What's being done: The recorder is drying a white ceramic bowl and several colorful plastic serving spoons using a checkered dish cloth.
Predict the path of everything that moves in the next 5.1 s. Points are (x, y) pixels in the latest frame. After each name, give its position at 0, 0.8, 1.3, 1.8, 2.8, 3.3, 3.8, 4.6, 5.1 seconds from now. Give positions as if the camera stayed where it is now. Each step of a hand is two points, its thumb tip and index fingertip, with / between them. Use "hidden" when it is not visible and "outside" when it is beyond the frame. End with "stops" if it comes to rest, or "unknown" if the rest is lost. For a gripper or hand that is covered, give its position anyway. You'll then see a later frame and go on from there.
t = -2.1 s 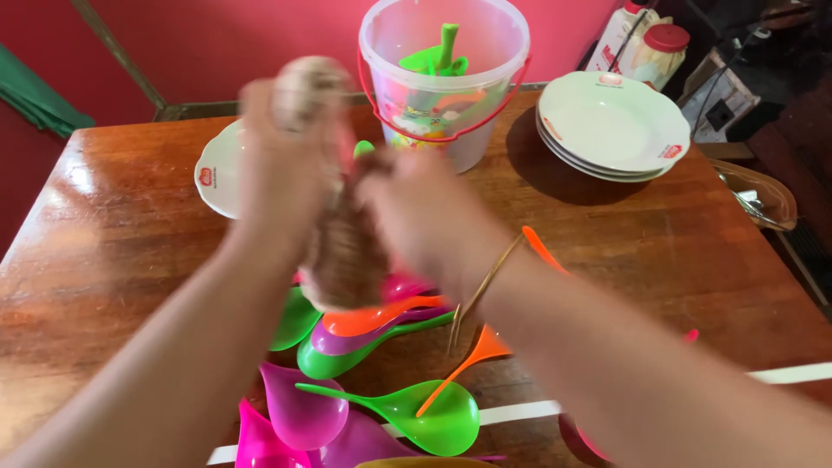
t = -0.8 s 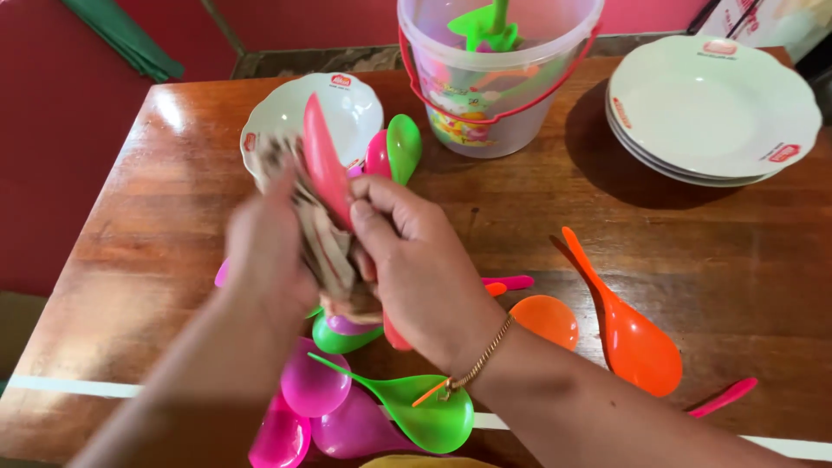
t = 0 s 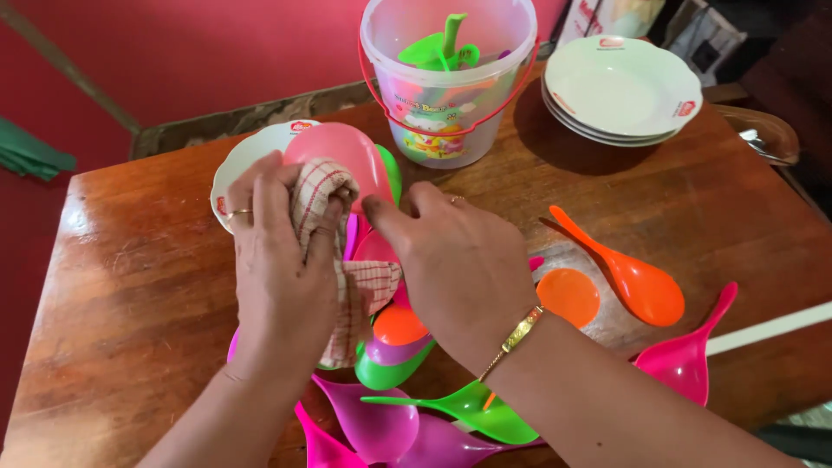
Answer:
coral pink plastic serving spoon: (354, 175) (329, 176) (403, 160) (474, 201) (473, 212) (487, 193) (463, 232) (445, 218) (451, 165)
checkered dish cloth: (335, 254) (341, 266) (386, 211) (371, 238) (396, 243) (400, 267) (414, 224) (433, 315) (433, 263)
left hand: (309, 196)/(269, 162) (342, 239)/(304, 206) (385, 202)/(350, 169) (355, 147)/(349, 152) (415, 204)/(386, 173) (386, 250)/(391, 221) (416, 125)/(399, 125) (379, 207)/(435, 234) (371, 122)/(392, 156)
right hand: (401, 249)/(369, 212) (371, 242)/(350, 225) (433, 206)/(432, 222) (525, 237)/(489, 213) (532, 249)/(510, 222) (532, 245)/(511, 221) (489, 248)/(477, 263) (469, 249)/(451, 241) (499, 226)/(482, 219)

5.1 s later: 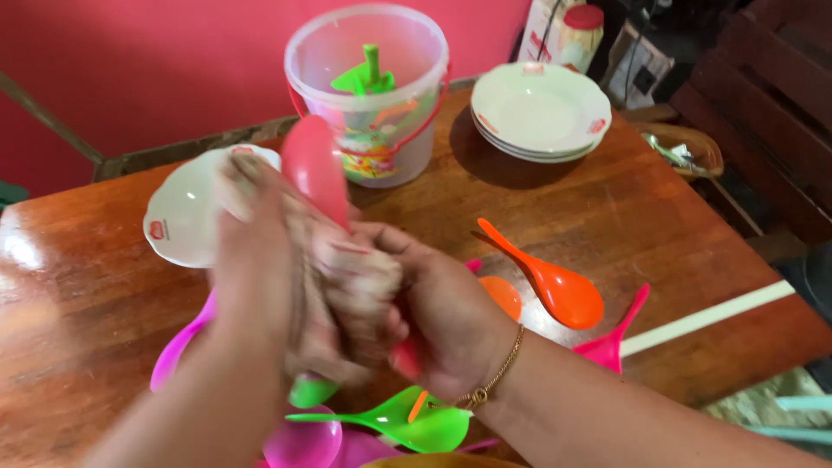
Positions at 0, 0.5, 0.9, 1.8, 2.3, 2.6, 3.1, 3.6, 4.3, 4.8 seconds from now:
coral pink plastic serving spoon: (325, 192) (322, 216) (356, 227) (430, 235) (353, 258) (351, 249) (348, 264) (346, 266) (332, 268) (327, 247)
checkered dish cloth: (331, 286) (328, 297) (326, 348) (302, 341) (297, 302) (309, 316) (290, 251) (290, 228) (281, 275) (280, 253)
left hand: (254, 154)/(291, 184) (322, 221)/(308, 220) (338, 246)/(347, 273) (279, 207)/(272, 216) (313, 266)/(302, 240) (349, 264)/(323, 252) (323, 255)/(301, 234) (321, 239)/(301, 213) (286, 191)/(283, 178) (247, 167)/(267, 164)
right hand: (377, 248)/(359, 242) (346, 271)/(346, 273) (365, 216)/(363, 195) (418, 224)/(413, 228) (349, 299)/(329, 241) (350, 291)/(325, 243) (355, 292)/(327, 238) (354, 292)/(329, 252) (351, 308)/(323, 237) (353, 276)/(353, 231)

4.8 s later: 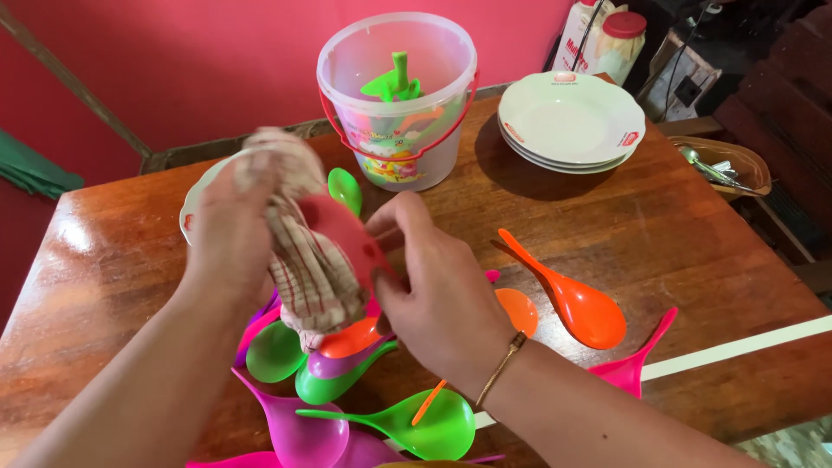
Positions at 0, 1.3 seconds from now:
coral pink plastic serving spoon: (351, 244) (357, 202)
checkered dish cloth: (307, 247) (375, 319)
left hand: (280, 163)/(299, 161) (312, 215)/(330, 205)
right hand: (374, 274)/(377, 230) (365, 234)/(376, 240)

